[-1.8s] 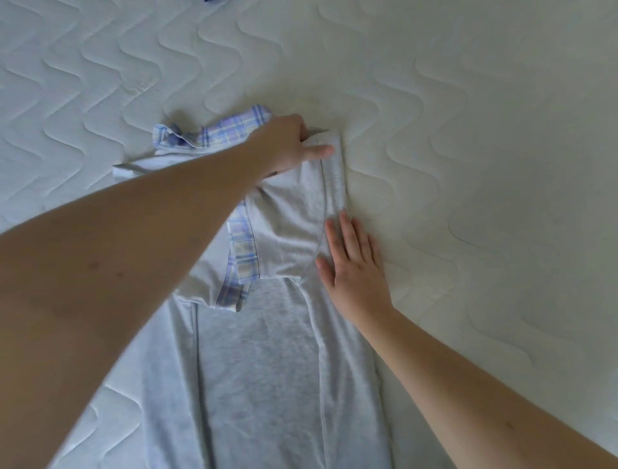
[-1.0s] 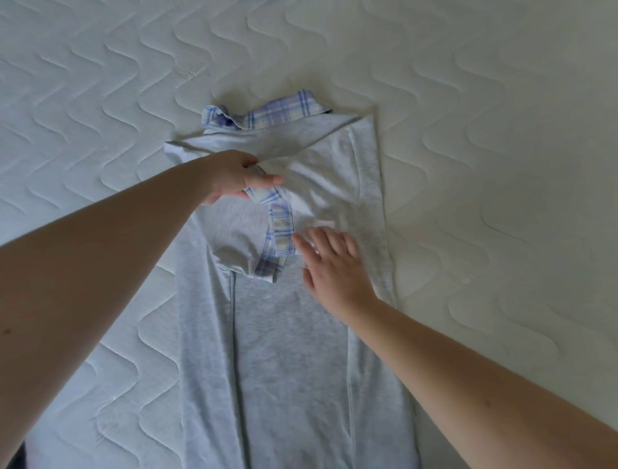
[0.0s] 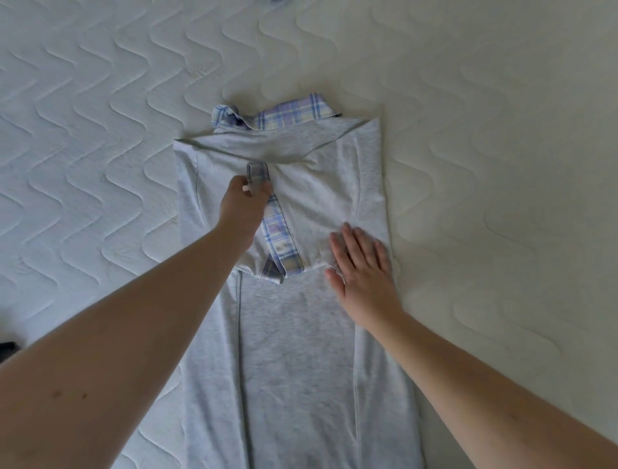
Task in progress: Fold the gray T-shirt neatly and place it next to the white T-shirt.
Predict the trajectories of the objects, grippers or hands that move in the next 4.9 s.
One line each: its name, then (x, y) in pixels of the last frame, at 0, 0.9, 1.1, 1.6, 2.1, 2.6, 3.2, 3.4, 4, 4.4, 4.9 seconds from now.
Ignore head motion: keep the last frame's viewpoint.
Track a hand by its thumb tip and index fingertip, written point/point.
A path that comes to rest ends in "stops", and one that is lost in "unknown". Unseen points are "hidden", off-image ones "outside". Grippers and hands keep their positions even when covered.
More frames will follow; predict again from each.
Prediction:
gray polo T-shirt with plaid collar: (295, 290) (293, 282) (294, 282) (293, 284) (298, 297) (301, 300) (299, 309) (295, 313) (293, 319) (291, 324) (296, 318)
left hand: (269, 180)/(262, 183) (273, 176)/(275, 191) (273, 176)/(275, 194) (273, 172)/(273, 195) (295, 254)/(288, 247) (310, 265)/(308, 286) (349, 328)/(344, 342) (363, 368)/(356, 361) outside outside (306, 337)/(306, 339)
right hand: (331, 266)/(338, 235) (354, 151)/(372, 122) (354, 151)/(374, 121) (332, 278)/(346, 244) (347, 335)/(362, 298) (357, 386)/(373, 390) (363, 434)/(379, 448) (389, 446)/(391, 454) outside outside (387, 394)/(396, 367)

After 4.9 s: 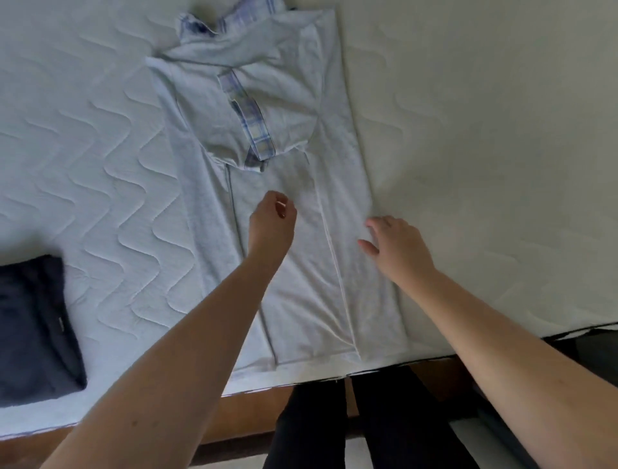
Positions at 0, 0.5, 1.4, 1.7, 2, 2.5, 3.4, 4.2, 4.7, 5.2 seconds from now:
gray polo T-shirt with plaid collar: (278, 189) (275, 180) (274, 164) (275, 166) (275, 166) (274, 163) (276, 173) (277, 181) (272, 180) (261, 169)
left hand: (289, 203)/(289, 206) (244, 98)/(222, 106) (318, 145)/(331, 124) (315, 148)/(324, 131) (311, 157)/(328, 133) (299, 166)/(321, 136) (317, 173)/(312, 143) (324, 182)/(315, 147) (197, 147)/(191, 120) (194, 127)/(197, 112)
right hand: (361, 239)/(368, 222) (310, 159)/(317, 126) (343, 105)/(339, 106) (344, 106)/(340, 113) (342, 68)/(340, 61) (320, 29)/(323, 26) (326, 136)/(326, 108) (329, 145)/(326, 115) (259, 92)/(267, 63) (232, 91)/(236, 86)

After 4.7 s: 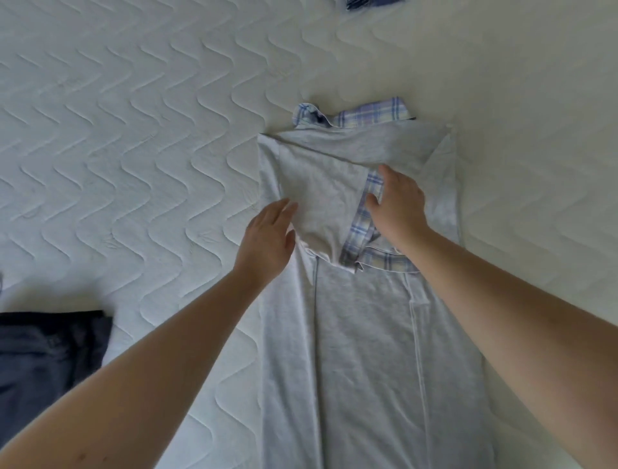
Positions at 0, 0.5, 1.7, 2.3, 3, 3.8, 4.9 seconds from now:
gray polo T-shirt with plaid collar: (367, 285) (362, 275) (363, 281) (366, 289) (364, 295) (369, 306) (371, 329)
left hand: (291, 231)/(292, 202) (290, 209)/(295, 192) (292, 235)/(279, 240) (277, 254)/(256, 255) (291, 319)/(280, 321) outside/(286, 464) outside
right hand: (369, 191)/(383, 163) (344, 186)/(349, 181) (333, 257)/(346, 235) (354, 266)/(355, 242) (378, 330)/(389, 295) (465, 450)/(482, 439) outside

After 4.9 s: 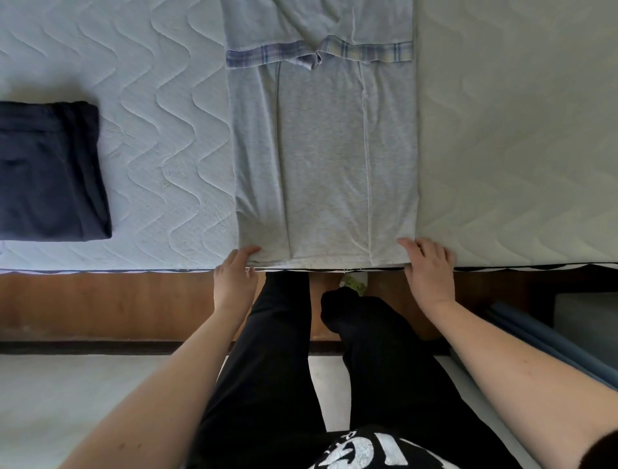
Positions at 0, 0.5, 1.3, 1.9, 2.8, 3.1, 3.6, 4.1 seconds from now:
gray polo T-shirt with plaid collar: (323, 92) (323, 91) (321, 115) (294, 88) (305, 34) (316, 59) (318, 69) (313, 54)
left hand: (250, 272)/(259, 250) (257, 261)/(272, 252) (263, 301)/(267, 292) (226, 198)/(252, 193) outside outside outside outside
right hand: (414, 268)/(404, 241) (397, 256)/(384, 241) (426, 286)/(409, 282) (438, 211)/(411, 201) outside outside outside outside

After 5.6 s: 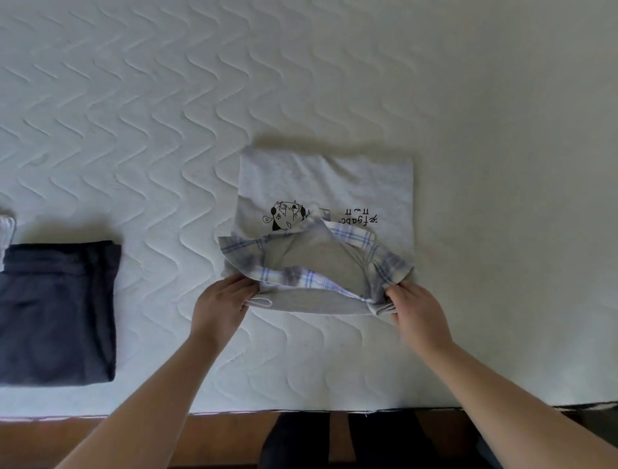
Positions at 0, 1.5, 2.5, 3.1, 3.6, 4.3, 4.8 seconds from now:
left hand: (247, 294)/(257, 290) (235, 275)/(219, 282) (278, 302)/(258, 281) (278, 286)/(275, 263) (280, 295)/(273, 287) (274, 293)/(264, 305) (278, 298)/(262, 294)
right hand: (398, 318)/(393, 301) (373, 283)/(384, 294) (279, 259)/(282, 254) (319, 269)/(318, 261) (294, 264)/(301, 270) (302, 278)/(312, 289) (306, 293)/(308, 297)

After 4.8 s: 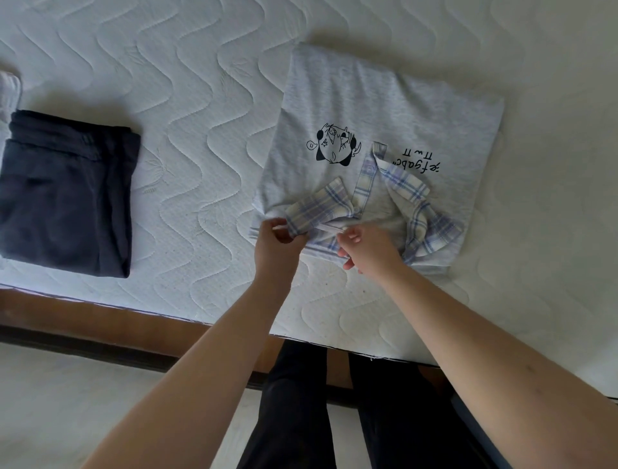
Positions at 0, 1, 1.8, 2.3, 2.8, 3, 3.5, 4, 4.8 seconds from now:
left hand: (309, 231)/(292, 223) (311, 246)/(315, 248) (414, 205)/(427, 168) (364, 218)/(365, 210) (381, 211)/(374, 209) (371, 222)/(367, 218) (393, 243)/(379, 250) (393, 265)/(392, 272) (323, 245)/(304, 250)
right hand: (339, 231)/(339, 236) (351, 252)/(350, 249) (421, 223)/(426, 219) (413, 222)/(413, 220) (393, 215)/(400, 236) (388, 222)/(398, 231) (409, 218)/(412, 212) (412, 258)/(406, 271) (396, 263)/(409, 274)

